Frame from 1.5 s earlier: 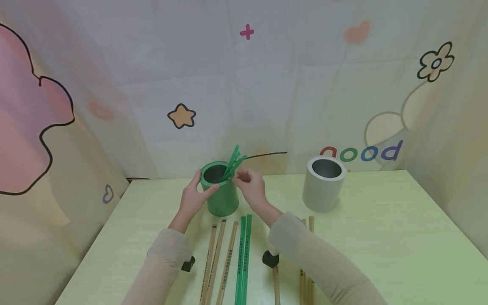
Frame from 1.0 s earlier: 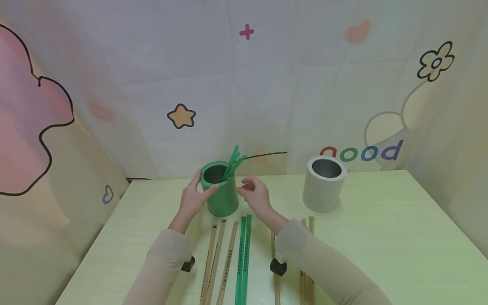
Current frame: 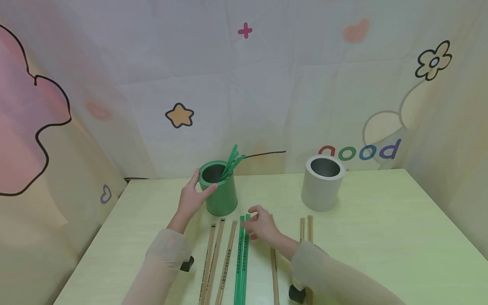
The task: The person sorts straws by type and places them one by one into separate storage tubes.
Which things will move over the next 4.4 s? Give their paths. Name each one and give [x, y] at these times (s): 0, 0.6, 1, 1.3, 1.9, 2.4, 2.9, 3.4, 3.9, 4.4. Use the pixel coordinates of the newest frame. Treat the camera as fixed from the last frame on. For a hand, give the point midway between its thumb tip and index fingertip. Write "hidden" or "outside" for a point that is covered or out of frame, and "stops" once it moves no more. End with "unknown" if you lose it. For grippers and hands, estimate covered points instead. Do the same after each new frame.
green wrapped straw: [246, 260] [246, 260] [246, 261] [245, 261] [251, 261] [251, 260] [253, 261] stops
right hand: [247, 212] [246, 227] [247, 227] [247, 228] [248, 228] [249, 227] [250, 225] [248, 232] [253, 240] [252, 233]

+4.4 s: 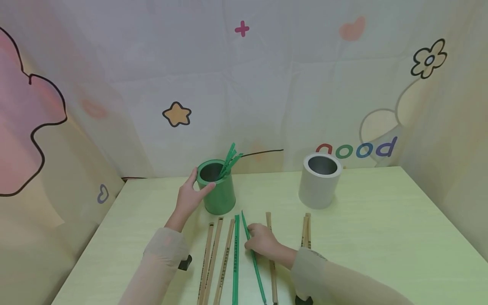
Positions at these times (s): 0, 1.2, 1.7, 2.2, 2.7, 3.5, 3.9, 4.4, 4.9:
green wrapped straw: [253, 258] [257, 154] [252, 153] [235, 159] [228, 166] stops
right hand: [250, 231] [259, 155] [256, 150] [240, 159] [235, 170] [237, 197] [238, 211] [236, 228] [237, 232]

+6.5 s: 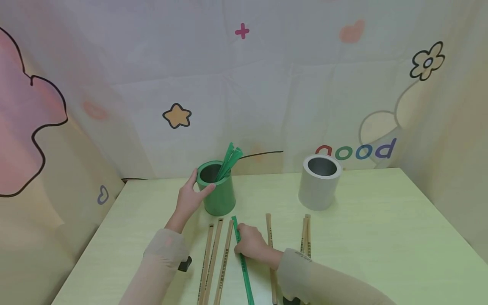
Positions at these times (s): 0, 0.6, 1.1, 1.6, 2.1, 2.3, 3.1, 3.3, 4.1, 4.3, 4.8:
green wrapped straw: [243, 261] [244, 260] [246, 248] [248, 190] [255, 150] [255, 146] [237, 157] [234, 160] [227, 166] stops
right hand: [240, 236] [242, 232] [246, 221] [252, 178] [260, 145] [261, 141] [244, 155] [240, 158] [238, 171] [241, 177] [251, 190]

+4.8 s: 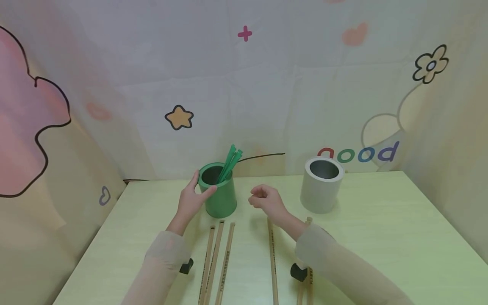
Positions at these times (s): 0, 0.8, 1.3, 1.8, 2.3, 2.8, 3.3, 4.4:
left hand: [212, 175] [212, 175] [206, 177] [200, 186] [197, 196] [201, 204] [211, 214] [217, 228]
right hand: [252, 192] [279, 186] [314, 171] [333, 170] [334, 173] [331, 173] stops

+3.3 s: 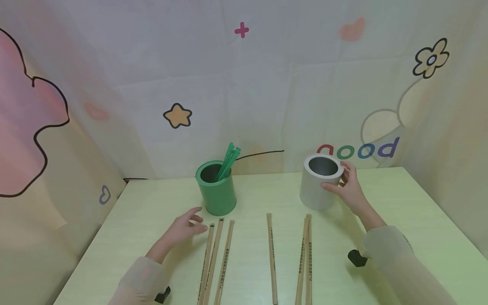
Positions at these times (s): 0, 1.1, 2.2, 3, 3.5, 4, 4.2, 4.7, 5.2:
brown paper-wrapped straw: [205, 265] [205, 266] [198, 268] [216, 243] [236, 208] [256, 171] [264, 159] [286, 142] [311, 162]
left hand: [210, 212] [216, 226] [215, 230] [228, 204] [238, 173] [243, 146] [249, 138] [270, 130] [298, 144]

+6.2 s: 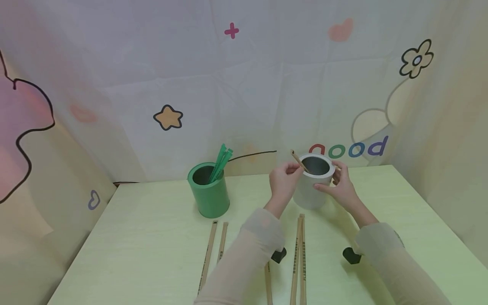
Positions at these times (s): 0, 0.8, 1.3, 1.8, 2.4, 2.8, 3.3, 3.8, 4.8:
brown paper-wrapped straw: [206, 265] [206, 265] [206, 265] [206, 265] [206, 265] [199, 267] [197, 268] [193, 267] [213, 232]
left hand: [300, 167] [281, 187] [250, 198] [228, 213] [218, 223] [217, 226] [216, 228] [217, 224] [232, 187]

